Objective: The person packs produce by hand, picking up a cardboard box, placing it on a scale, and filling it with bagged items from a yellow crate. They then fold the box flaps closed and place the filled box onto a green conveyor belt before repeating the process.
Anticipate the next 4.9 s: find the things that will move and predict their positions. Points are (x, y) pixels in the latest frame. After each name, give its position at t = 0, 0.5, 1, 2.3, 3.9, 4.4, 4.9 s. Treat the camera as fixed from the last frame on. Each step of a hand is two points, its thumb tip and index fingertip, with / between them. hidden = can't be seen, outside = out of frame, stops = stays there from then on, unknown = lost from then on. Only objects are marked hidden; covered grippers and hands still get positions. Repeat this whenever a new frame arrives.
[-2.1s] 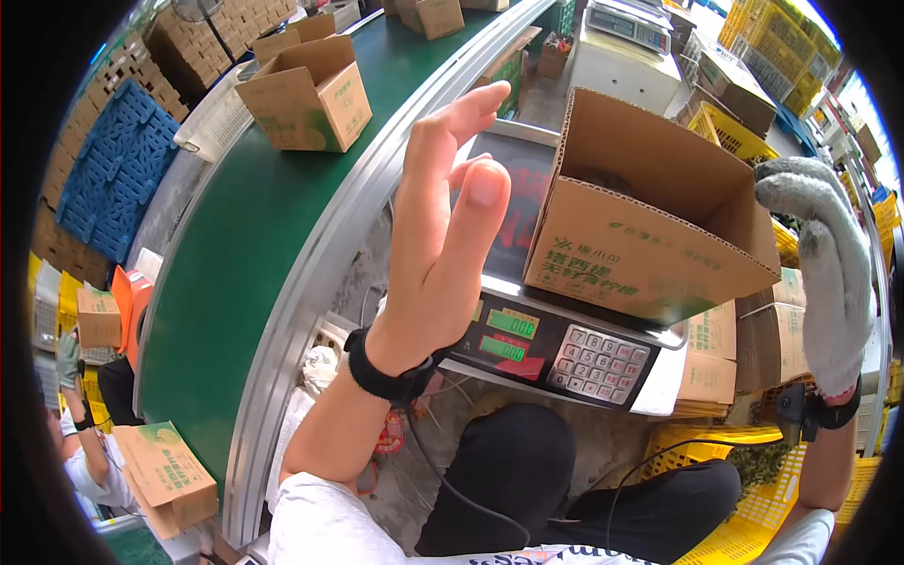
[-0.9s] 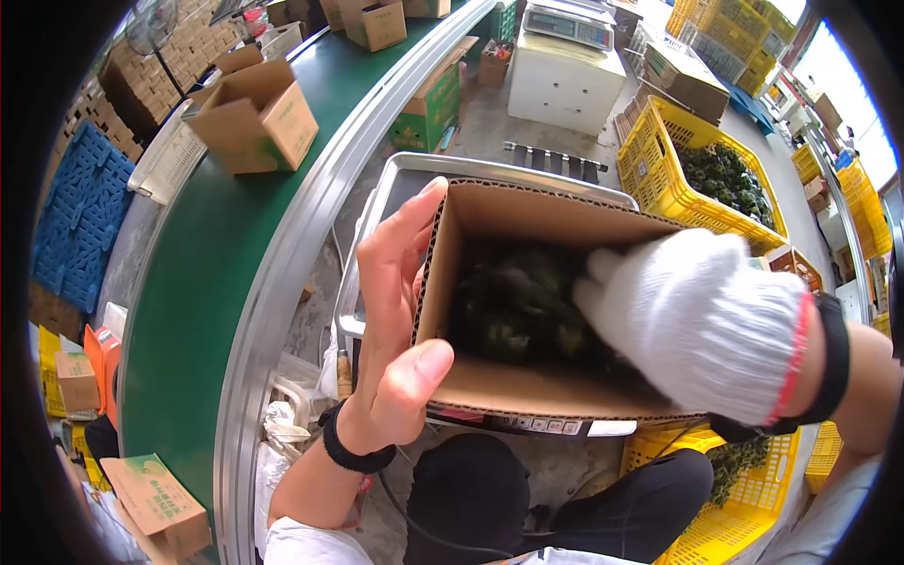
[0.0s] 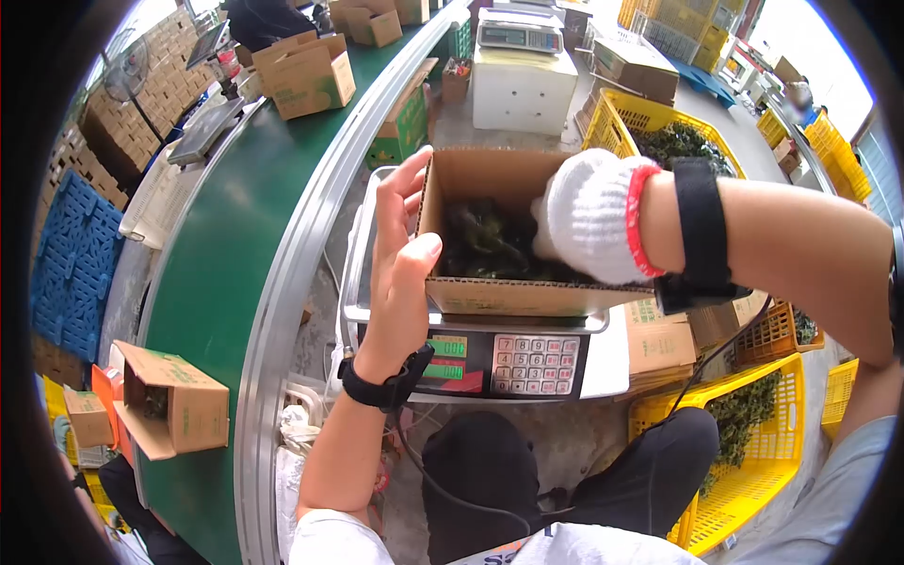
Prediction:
open cardboard box with green print: (523, 237) (534, 225) (540, 227) (533, 240) (541, 237) stops
clear bag of green limes: hidden (557, 230) (545, 240) (521, 223) hidden hidden hidden
left hand: (432, 244)/(432, 155) (429, 241)/(424, 156) (431, 233)/(432, 153) (424, 222)/(429, 149) (332, 325)/(383, 243) (622, 414)/(584, 354) (651, 422)/(618, 392)
right hand: (603, 245)/(579, 236) (586, 241)/(557, 198) (590, 236)/(578, 206) (575, 260)/(588, 244) (700, 443)/(708, 430) (670, 442)/(684, 411) (694, 459)/(697, 450)

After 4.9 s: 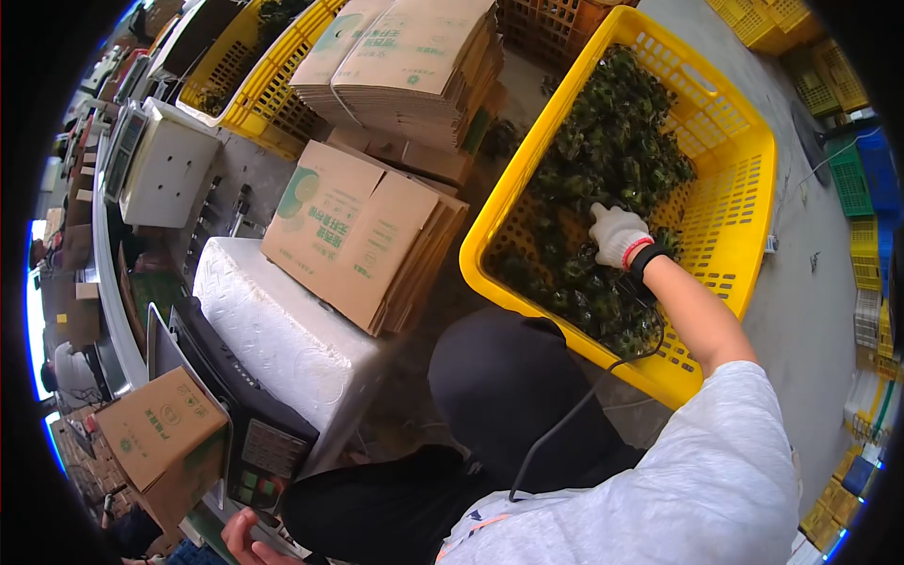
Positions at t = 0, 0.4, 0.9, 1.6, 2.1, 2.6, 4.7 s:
left hand: (251, 545)/(242, 515) (259, 525)/(268, 506) (265, 513)/(278, 497) (270, 511)/(285, 496) (272, 509)/(287, 497) (278, 509)/(294, 496) (292, 494)/(304, 484)
right hand: (604, 256)/(602, 236) (610, 232)/(618, 223) (567, 276)/(569, 248) (600, 312)/(570, 296) (573, 230)/(584, 191) (563, 283)/(554, 254) (547, 252)/(542, 224)

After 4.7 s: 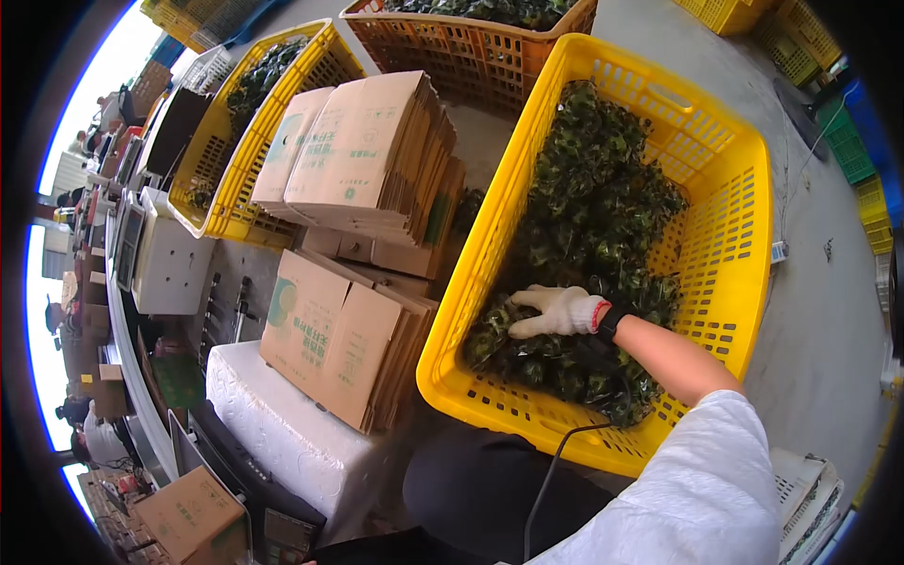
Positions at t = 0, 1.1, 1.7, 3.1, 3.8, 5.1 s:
open cardboard box with green print: (194, 520) (194, 520) (194, 520) (195, 537) (194, 545) (195, 557)
clear bag of green limes: (497, 328) (306, 435) outside outside hidden hidden
left hand: outside/(313, 561) outside outside outside outside/(177, 564) outside/(172, 562)
right hand: (520, 343)/(519, 304) (282, 459)/(274, 394) unknown

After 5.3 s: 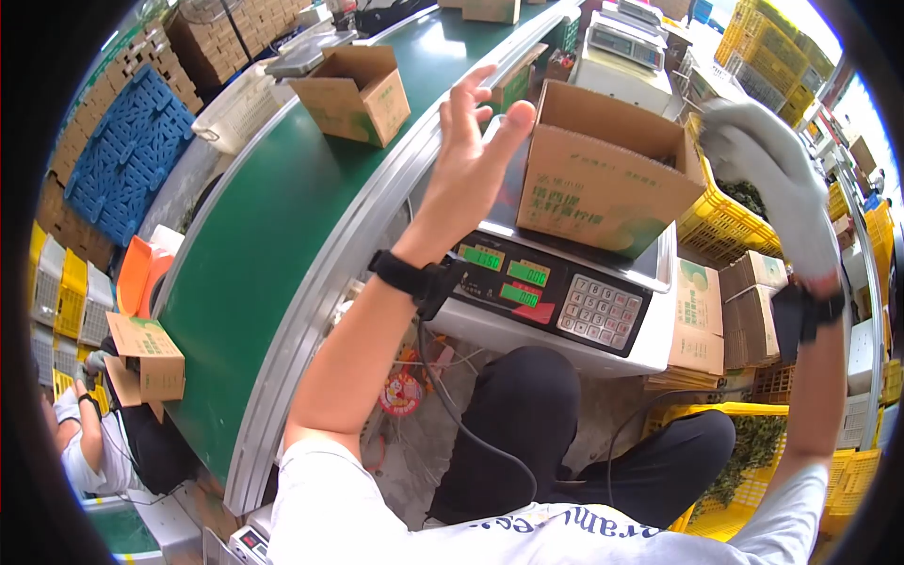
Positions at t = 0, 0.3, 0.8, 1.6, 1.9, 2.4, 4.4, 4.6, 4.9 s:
left hand: (528, 111)/(489, 73) (453, 154)/(459, 147) (482, 160)/(490, 162) (544, 188)/(565, 130) (543, 199)/(566, 128) (541, 192)/(572, 127) (522, 97)/(557, 86) (565, 111)/(559, 90) (521, 93)/(518, 81)
right hand: (730, 144)/(703, 128) (742, 261)/(730, 241) (723, 241)/(718, 214) (694, 199)/(677, 172) (642, 192)/(620, 164) (631, 228)/(624, 214) (755, 442)/(751, 441) (722, 460)/(728, 458) (724, 449)/(733, 453)

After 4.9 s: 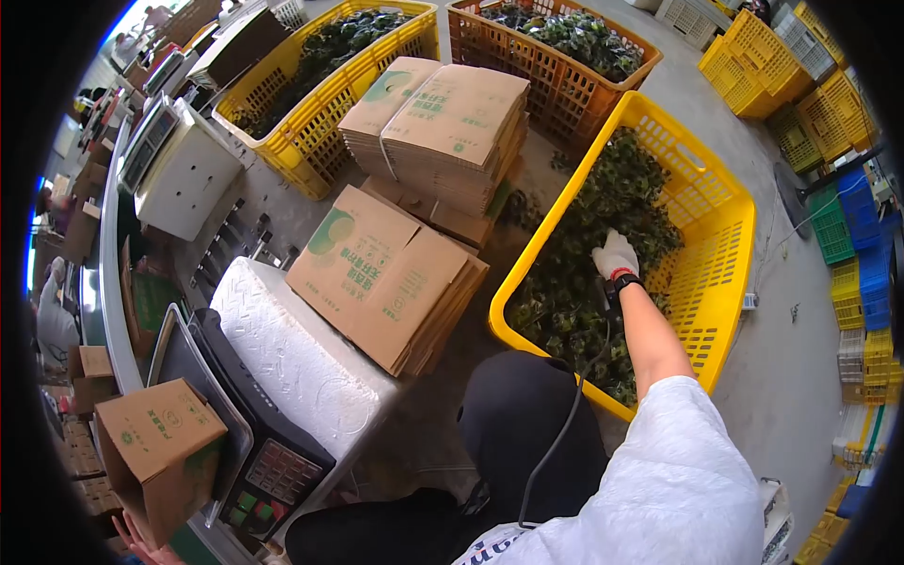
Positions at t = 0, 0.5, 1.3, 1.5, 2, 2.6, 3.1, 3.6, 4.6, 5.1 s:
clear bag of green limes: hidden hidden hidden hidden hidden (537, 268) (213, 557) (101, 460) hidden hidden

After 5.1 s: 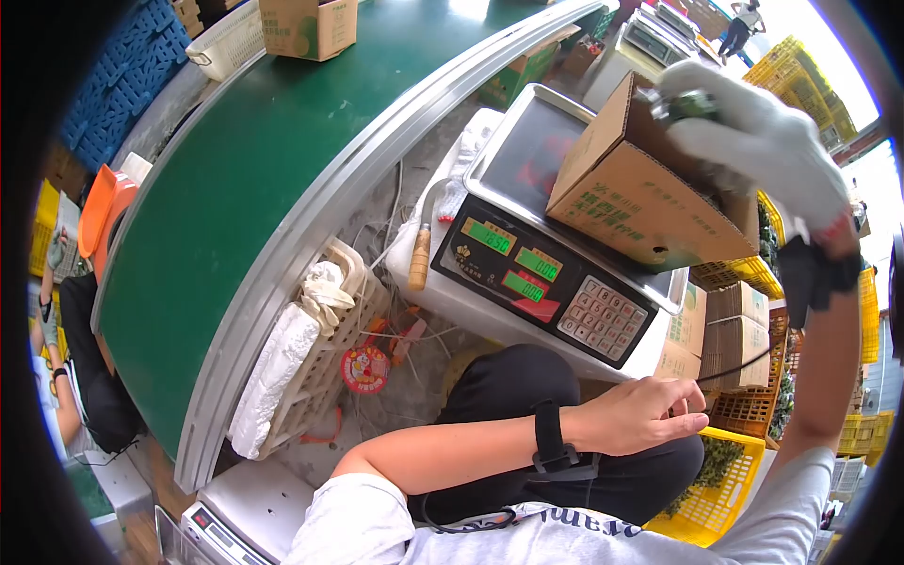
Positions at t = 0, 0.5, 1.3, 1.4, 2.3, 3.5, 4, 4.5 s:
clear bag of green limes: (689, 120) (820, 252) (821, 331) (817, 345) hidden hidden hidden hidden
clear bag of green limes: hidden hidden hidden hidden hidden hidden (685, 157) (775, 185)
right hand: (693, 133)/(677, 104) (821, 284)/(829, 219) (819, 356)/(829, 311) (814, 367)/(817, 325) (652, 166)/(639, 151) (659, 181)/(652, 161) (711, 163)/(694, 132) (809, 197)/(798, 139)

